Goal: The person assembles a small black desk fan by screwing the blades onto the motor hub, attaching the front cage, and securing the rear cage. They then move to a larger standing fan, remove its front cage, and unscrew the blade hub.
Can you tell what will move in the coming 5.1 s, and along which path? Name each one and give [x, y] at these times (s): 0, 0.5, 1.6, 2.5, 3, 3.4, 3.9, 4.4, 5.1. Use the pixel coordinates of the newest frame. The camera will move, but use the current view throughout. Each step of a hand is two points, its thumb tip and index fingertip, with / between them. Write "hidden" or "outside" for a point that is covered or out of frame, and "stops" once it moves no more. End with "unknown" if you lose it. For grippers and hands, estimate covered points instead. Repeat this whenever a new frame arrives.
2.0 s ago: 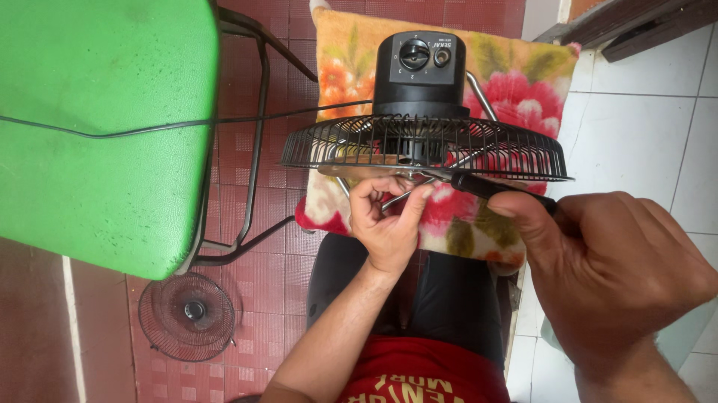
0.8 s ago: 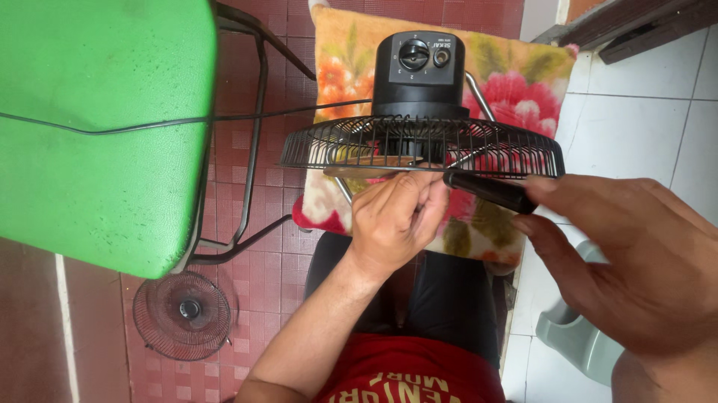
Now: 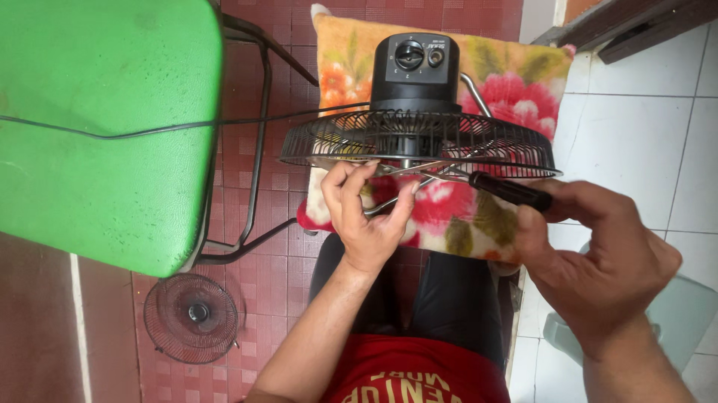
small black desk fan: [415, 129] [404, 131] [412, 133] [413, 131] [413, 131] [407, 129] [412, 142] [419, 162] [443, 172]
black-handled screwdriver: [489, 185] [528, 219] [459, 185] [450, 184] [448, 179] [452, 173] [457, 189] [460, 232] [519, 236]
copper three-blade fan propeller: [405, 169] [399, 173] [405, 170] [407, 169] [406, 168] [401, 165] [403, 179] [409, 192] [435, 198]
left hand: [412, 184]/[373, 165] [397, 179]/[380, 179] [409, 179]/[388, 184] [409, 178]/[388, 183] [408, 177]/[390, 181] [407, 181]/[388, 173] [419, 198]/[389, 192] [422, 203]/[405, 202] [428, 209]/[407, 196]
right hand: [524, 203]/[563, 198] [579, 239]/[619, 233] [488, 205]/[523, 184] [474, 202]/[500, 179] [472, 194]/[496, 175] [465, 175]/[494, 164] [473, 197]/[493, 175] [463, 224]/[488, 211] [534, 249]/[556, 228]

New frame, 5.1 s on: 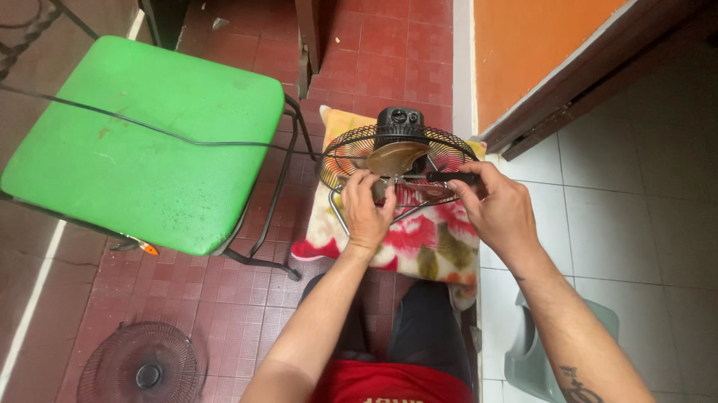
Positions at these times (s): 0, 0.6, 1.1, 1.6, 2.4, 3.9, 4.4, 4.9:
small black desk fan: [398, 159] [405, 143] [422, 160] [247, 24] [15, 80] [16, 82] [80, 114] [104, 104]
black-handled screwdriver: [441, 177] [531, 160] [509, 172] outside outside outside outside outside
copper three-blade fan propeller: [394, 178] [399, 163] [419, 180] [265, 73] [31, 111] [30, 99] [97, 130] [124, 128]
left hand: [390, 190]/[374, 175] [337, 172]/[296, 154] [339, 175]/[341, 167] [92, 137]/[110, 114] outside outside outside [148, 137]/[72, 171]
right hand: [451, 184]/[463, 169] [564, 164]/[569, 159] [496, 169]/[500, 150] outside outside outside outside outside

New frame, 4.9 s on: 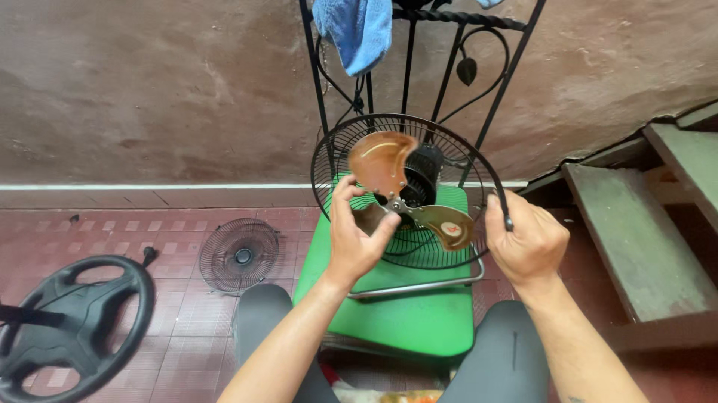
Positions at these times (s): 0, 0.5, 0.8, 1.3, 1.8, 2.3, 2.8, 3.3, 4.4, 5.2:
black-handled screwdriver: [503, 205] [555, 240] [549, 241] [417, 199] [426, 210] [427, 211] [426, 214] [424, 219] [416, 209] [415, 208]
copper three-blade fan propeller: [396, 205] [393, 208] [390, 205] [387, 206] [393, 214] stops
left hand: [396, 218]/[360, 189] [407, 220]/[381, 202] [399, 215]/[377, 198] [391, 214]/[373, 199] [396, 222]/[379, 206] [397, 222]/[379, 207] stops
right hand: [492, 196]/[498, 191] [490, 217]/[501, 210] [491, 246]/[504, 241] [437, 210]/[438, 201] [451, 217]/[457, 206] [451, 219]/[458, 208] [447, 222]/[459, 205] [431, 232]/[443, 213] [448, 215]/[440, 202] [446, 222]/[434, 200]

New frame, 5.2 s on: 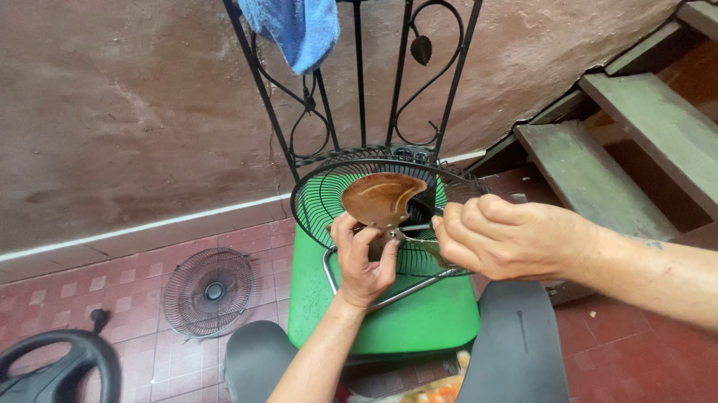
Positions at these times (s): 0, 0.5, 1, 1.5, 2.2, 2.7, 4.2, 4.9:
small black desk fan: [398, 216] [396, 214] [394, 215] [397, 215] [396, 216] [394, 216] [379, 189] [376, 185]
black-handled screwdriver: [426, 226] [416, 228] [412, 230] [414, 231] [412, 232] [409, 231] [465, 203] [468, 205]
copper three-blade fan propeller: [393, 233] [392, 231] [389, 231] [393, 233] [393, 234] [390, 232] [376, 200] [372, 196]
left hand: [395, 240]/[380, 229] [394, 238]/[378, 228] [392, 237]/[375, 226] [395, 241]/[378, 228] [394, 241]/[378, 231] [391, 240]/[376, 231] [334, 253]/[300, 226] [372, 283]/[372, 271]
right hand: [465, 236]/[447, 214] [447, 232]/[432, 210] [446, 242]/[437, 220] [450, 234]/[436, 211] [445, 245]/[434, 225] [450, 242]/[446, 237] [447, 196]/[451, 175] [450, 193]/[448, 183]

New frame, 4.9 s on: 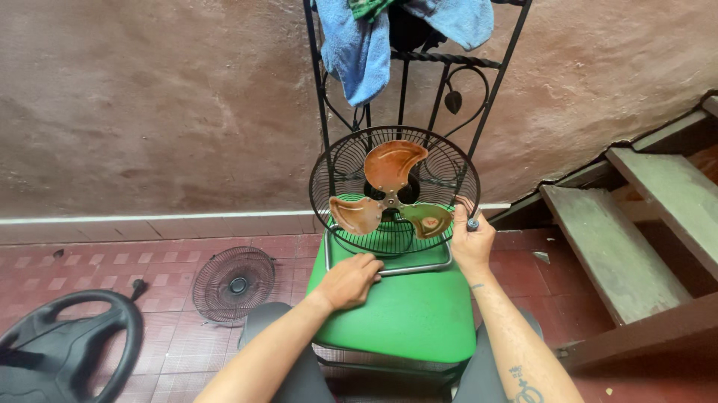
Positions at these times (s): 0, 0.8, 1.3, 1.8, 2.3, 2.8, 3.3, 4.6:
black-handled screwdriver: [472, 221] [327, 278] [242, 245] [245, 237] [225, 174] [389, 184] [536, 217] [533, 188]
small round black wire front cage: [234, 285] [234, 285] [234, 285] [218, 268] [171, 190] [261, 148] [370, 178] [392, 216]
left hand: [378, 278]/[380, 267] [221, 263]/[220, 260] [243, 311]/[243, 300] [223, 289]/[224, 286] [96, 241]/[99, 234] [156, 223]/[162, 210] [252, 216]/[268, 201] [322, 156]/[334, 156]
right hand: [458, 207]/[457, 200] [324, 267]/[313, 255] [251, 246]/[250, 241] [250, 240]/[246, 227] [212, 169]/[217, 140] [360, 166]/[380, 124] [502, 194]/[491, 181] [494, 169]/[495, 155]

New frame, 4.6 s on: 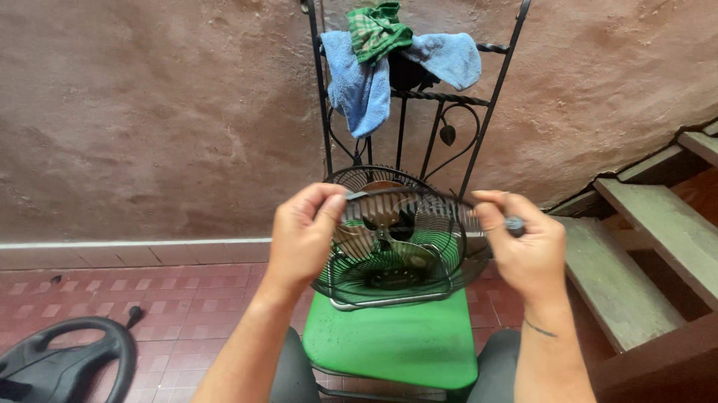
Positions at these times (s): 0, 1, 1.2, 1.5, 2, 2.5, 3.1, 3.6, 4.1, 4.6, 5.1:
black-handled screwdriver: [512, 224] [542, 233] [540, 229] [529, 257] [516, 245] [515, 216] [498, 238] [499, 228] [493, 222] [499, 233] [495, 241]
small round black wire front cage: [398, 249] [399, 268] [400, 263] [372, 211] [386, 200] [382, 241] [359, 227] [371, 232] [384, 238] [390, 230] [391, 232]
left hand: [343, 199]/[352, 198] [301, 217]/[306, 208] [300, 216]/[306, 205] [272, 220]/[273, 203] [274, 227]/[287, 213] [277, 195]/[293, 211] [254, 220]/[271, 231] [272, 217]/[277, 205] [296, 232]/[303, 225] [301, 204]/[303, 199] [306, 205]/[307, 198]
right hand: [481, 209]/[480, 198] [506, 231]/[498, 207] [504, 220]/[500, 196] [515, 247]/[488, 228] [496, 240]/[481, 233] [485, 221]/[469, 223] [471, 241]/[455, 221] [466, 224]/[474, 212] [460, 217]/[469, 206] [470, 222]/[478, 213] [468, 228]/[478, 220]

